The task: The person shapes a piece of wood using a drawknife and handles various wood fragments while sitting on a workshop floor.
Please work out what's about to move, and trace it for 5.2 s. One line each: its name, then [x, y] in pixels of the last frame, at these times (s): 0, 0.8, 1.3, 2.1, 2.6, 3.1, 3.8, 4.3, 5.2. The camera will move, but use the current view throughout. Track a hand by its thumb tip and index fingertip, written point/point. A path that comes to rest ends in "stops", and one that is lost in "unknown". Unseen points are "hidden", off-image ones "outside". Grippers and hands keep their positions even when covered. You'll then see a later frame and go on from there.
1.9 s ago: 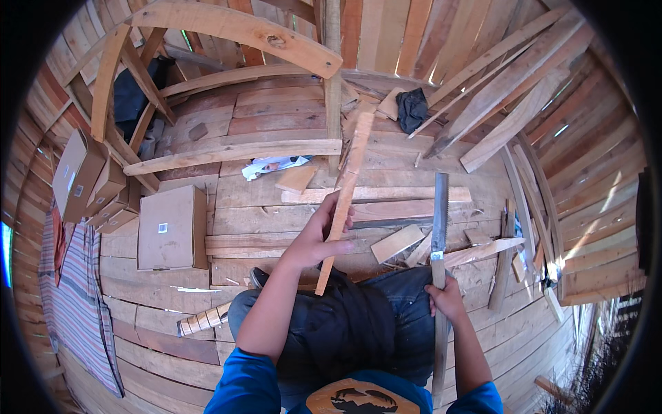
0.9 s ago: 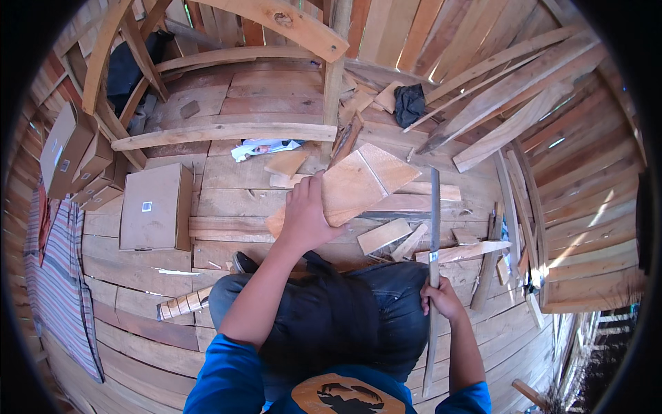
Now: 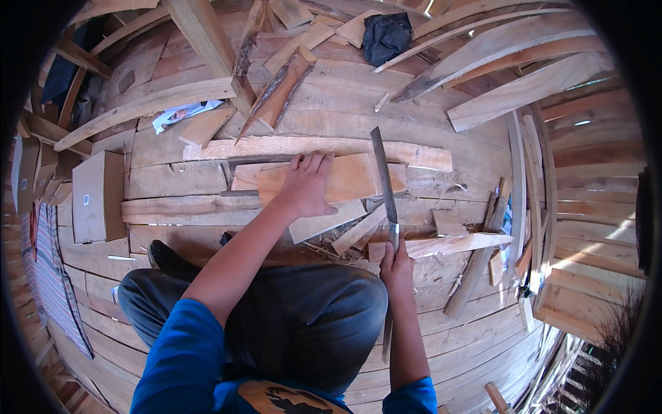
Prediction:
long-handled hand saw: [394, 228] [395, 227] [394, 215] [397, 213] [393, 201] [395, 226] [393, 212] [399, 224] [400, 246]
left hand: [331, 207]/[329, 153] [320, 195]/[327, 149] [319, 193]/[326, 149] [319, 192]/[325, 146] [316, 189]/[325, 144] [316, 193]/[331, 151] [319, 192]/[320, 145] [320, 192]/[321, 146] [315, 192]/[314, 144]
right hand: [387, 244]/[389, 243] [390, 241]/[393, 244] [390, 228]/[394, 231] [392, 230]/[396, 232] [388, 217]/[393, 218] [387, 240]/[389, 236] [388, 232]/[391, 234] [393, 241]/[396, 244] [391, 258]/[392, 261]

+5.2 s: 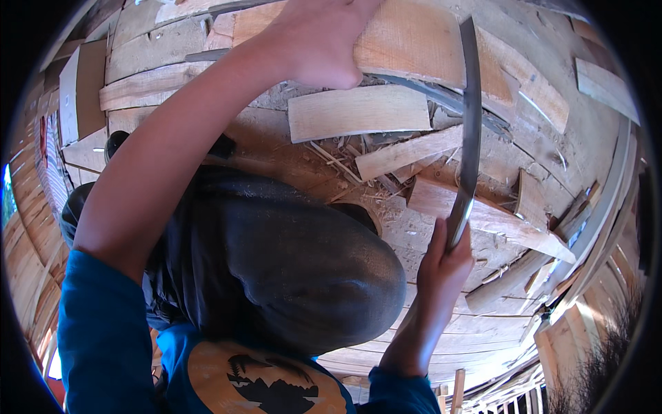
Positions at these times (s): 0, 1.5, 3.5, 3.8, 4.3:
wide orange-brown wooden board: [372, 39] [382, 32] [388, 36] [383, 43] [389, 38]
long-handled hand saw: [462, 205] [480, 133] [468, 198] [474, 150] [478, 136]
left hand: [349, 65]/outside [352, 55]/outside [374, 66]/outside [391, 81]/outside [394, 82]/outside
right hand: [442, 218]/[440, 221] [450, 152]/[450, 156] [440, 211]/[436, 217] [445, 173]/[443, 176] [450, 160]/[447, 173]

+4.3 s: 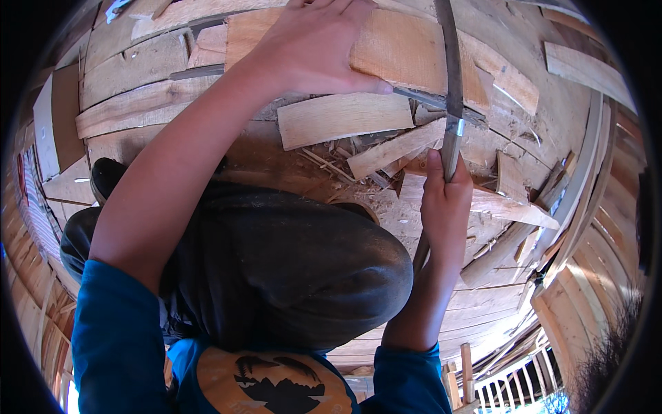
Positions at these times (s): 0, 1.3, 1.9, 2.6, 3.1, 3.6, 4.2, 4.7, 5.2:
wide orange-brown wooden board: [367, 46] [367, 49] [365, 55] [371, 59] [331, 81] [251, 160] [89, 131] [109, 301] [113, 272]
long-handled hand saw: [454, 127] [457, 154] [454, 135] [457, 144] [466, 203] [378, 282] [459, 194] [437, 212] [437, 212]
left hand: [375, 87]/[366, 5] [388, 96]/[359, 9] [380, 98]/[360, 11] [386, 88]/[365, 10] [310, 159]/[307, 59] [228, 221]/[254, 120] [59, 209]/[158, 108] [141, 324]/[67, 268] [140, 295]/[95, 256]
right hand: [432, 152]/[429, 164] [432, 173]/[428, 191] [429, 160]/[426, 168] [426, 173]/[418, 184] [433, 237]/[434, 241] [351, 324]/[368, 322] [441, 202]/[450, 207] [252, 363]/[298, 295] [109, 235]/[144, 232]

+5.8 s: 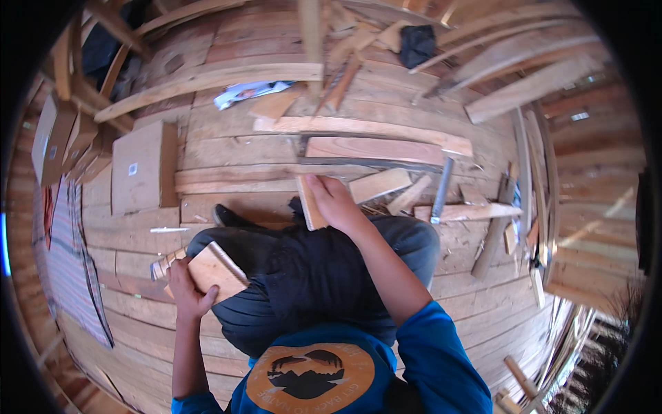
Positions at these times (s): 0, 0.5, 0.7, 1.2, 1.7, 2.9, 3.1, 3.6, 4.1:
wide orange-brown wooden board: [212, 273] [224, 189] [253, 159] [260, 149] [278, 152] [301, 162] [308, 166] [327, 139] [336, 131]
small triangular wood offcut: [312, 202] [366, 175] [368, 164] [359, 157] [373, 144] [367, 131] [367, 131] hidden hidden
left hand: [220, 286]/[189, 259] [233, 207]/[206, 170] [265, 176]/[237, 140] [274, 156]/[249, 130] [286, 156]/[264, 132] [318, 179]/[298, 138] [315, 173]/[291, 129] [271, 137]/[249, 111] outside
right hand: [309, 175]/[307, 184] [362, 160]/[361, 158] [370, 152]/[370, 152] [360, 156]/[361, 148] [380, 147]/[376, 143] [340, 171]/[335, 167] [347, 165]/[343, 164] [369, 148]/[364, 149] [377, 137]/[372, 140]

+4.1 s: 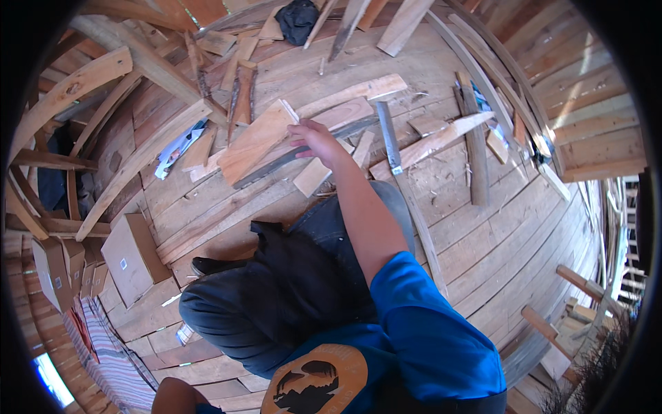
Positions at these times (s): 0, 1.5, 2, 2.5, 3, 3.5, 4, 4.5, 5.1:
wide orange-brown wooden board: [258, 142] [259, 144] [259, 144] [259, 144] [259, 144] [259, 144] [261, 144] [262, 147] [184, 219]
short pale rectangular plank: [319, 172] [283, 182] [276, 171] [254, 172] [245, 173] [283, 164] [313, 145] [313, 138] [318, 129]
left hand: outside outside [215, 307]/[196, 295] [213, 298]/[196, 292] [214, 298]/[198, 292] [216, 264]/[198, 253] [275, 157]/[258, 117] [270, 169]/[261, 118] [197, 238]/[173, 200]
right hand: [290, 126]/[292, 129] [288, 169]/[289, 164] [282, 164]/[286, 160] [269, 177]/[273, 165] [271, 171]/[284, 154] [293, 153]/[299, 144] [324, 133]/[333, 122] [329, 128]/[336, 117] [350, 109]/[356, 107]

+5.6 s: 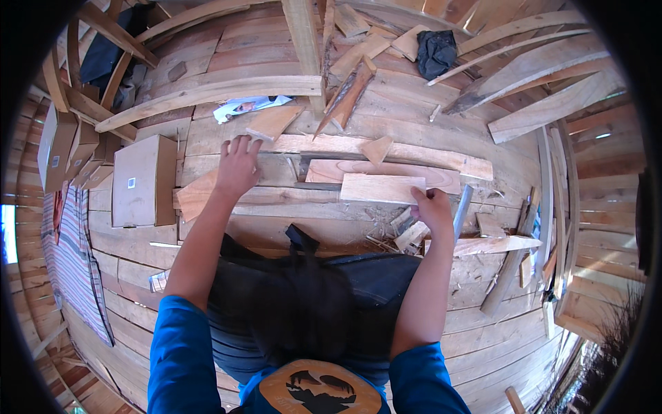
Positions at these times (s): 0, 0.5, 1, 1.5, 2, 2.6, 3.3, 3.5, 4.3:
short pale rectangular plank: [383, 188] [384, 186] [381, 183] [339, 176] [292, 173] stops
long narrow pale plank: [381, 148] [379, 149] [385, 141] [383, 151] [280, 156] [166, 206] outside [431, 102] [355, 175]
left hand: [257, 171]/[259, 141] [270, 150]/[277, 141] [256, 137]/[259, 133] [183, 132]/[188, 121] [82, 180]/[86, 159] unknown
right hand: [413, 188]/[418, 197] [412, 180]/[417, 193] [409, 176]/[409, 190] [372, 175]/[368, 177] [368, 179]/[394, 158] [345, 196]/[351, 176] [276, 140]/[273, 107] [402, 228]/[402, 160] [444, 183]/[436, 189]

